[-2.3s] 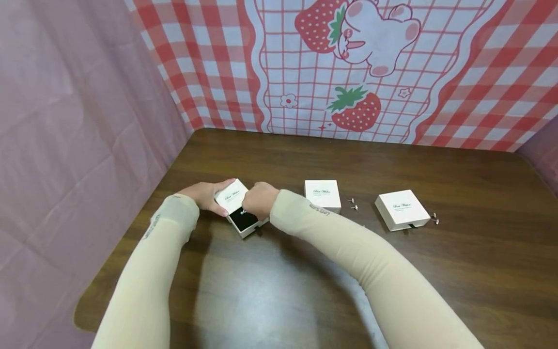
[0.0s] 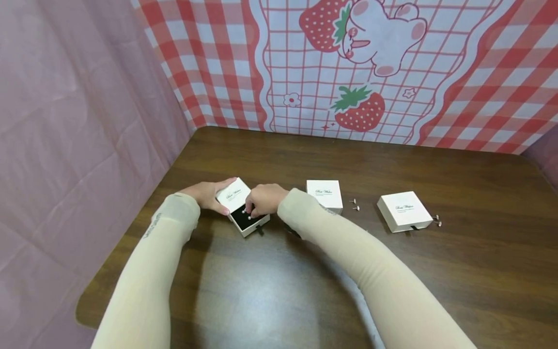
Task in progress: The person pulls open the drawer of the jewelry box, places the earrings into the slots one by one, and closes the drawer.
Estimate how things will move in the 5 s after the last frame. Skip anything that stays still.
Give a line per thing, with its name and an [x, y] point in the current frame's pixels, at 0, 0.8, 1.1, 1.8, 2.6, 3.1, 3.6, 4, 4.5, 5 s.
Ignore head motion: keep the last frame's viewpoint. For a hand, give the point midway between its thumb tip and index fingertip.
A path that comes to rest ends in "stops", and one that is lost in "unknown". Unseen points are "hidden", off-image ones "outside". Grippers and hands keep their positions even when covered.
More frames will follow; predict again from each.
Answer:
left hand: [239, 195] [239, 195] [240, 195] [238, 194] [239, 195] [239, 196] [238, 195] [238, 195] [239, 194] [262, 183]
right hand: [258, 216] [268, 229] [271, 237] [266, 229] [264, 224] [260, 220] [255, 214] [252, 210] [262, 216] [303, 218]

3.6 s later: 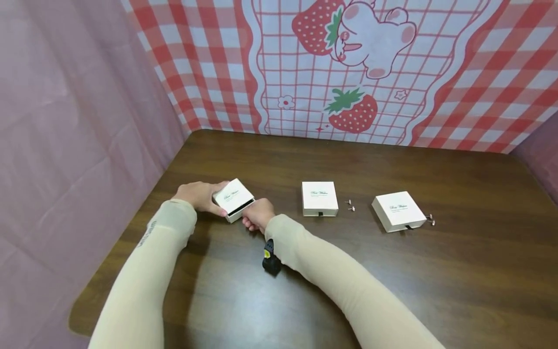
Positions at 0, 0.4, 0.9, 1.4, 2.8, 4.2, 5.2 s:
left hand: [234, 197] [234, 197] [234, 197] [257, 185] [318, 191] [320, 194] [313, 194]
right hand: [250, 216] [247, 213] [258, 218] [298, 219] [344, 232] [330, 214] [322, 215]

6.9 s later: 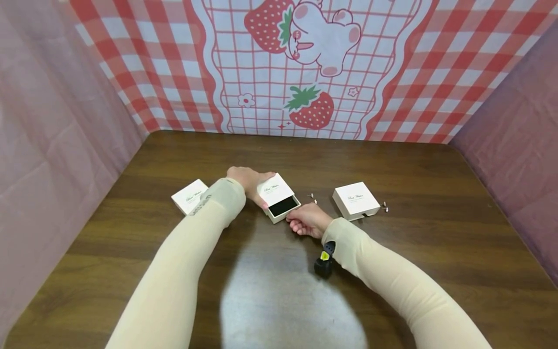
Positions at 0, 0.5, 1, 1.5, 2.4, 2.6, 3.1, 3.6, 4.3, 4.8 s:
right hand: [293, 220] [295, 222] [296, 224] [299, 227] [300, 231] [300, 231] [302, 234] [320, 194] [323, 183] [323, 194]

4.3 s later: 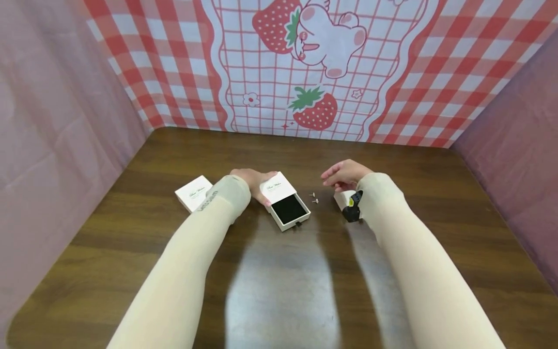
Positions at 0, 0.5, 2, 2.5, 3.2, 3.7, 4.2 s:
right hand: [326, 183] [325, 194] [319, 204] [319, 203] [317, 198] stops

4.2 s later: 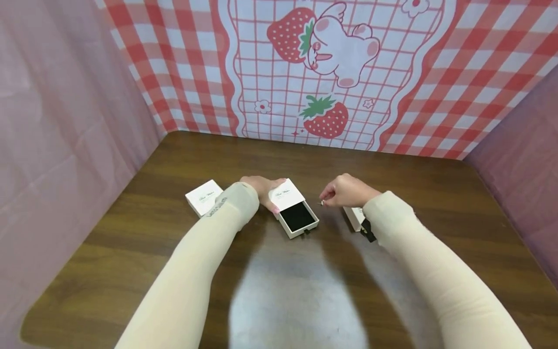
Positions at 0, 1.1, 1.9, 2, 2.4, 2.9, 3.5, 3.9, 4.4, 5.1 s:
small silver flower stud earring: [322, 201] [302, 205] [302, 206] stops
right hand: [327, 203] [308, 208] [309, 208] [310, 208] [309, 208] [309, 210] [305, 210] [304, 210] [306, 211] [328, 193]

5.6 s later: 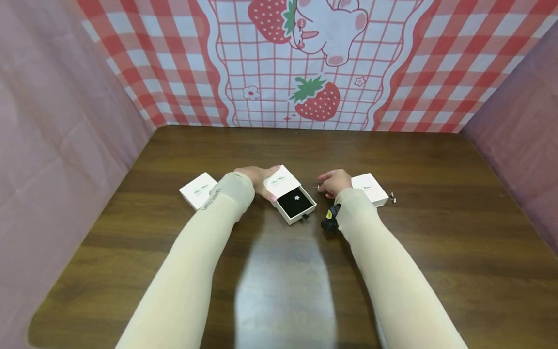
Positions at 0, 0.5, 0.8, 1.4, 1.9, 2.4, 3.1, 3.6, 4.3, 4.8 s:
small silver flower stud earring: [317, 187] [318, 187] [318, 187] [318, 186] [317, 186] [319, 188] [313, 188] [309, 194] [293, 206] [293, 207]
right hand: [323, 186] [322, 188] [322, 189] [321, 188] [320, 187] [322, 189] [318, 190] [312, 195] [300, 208] [301, 210]

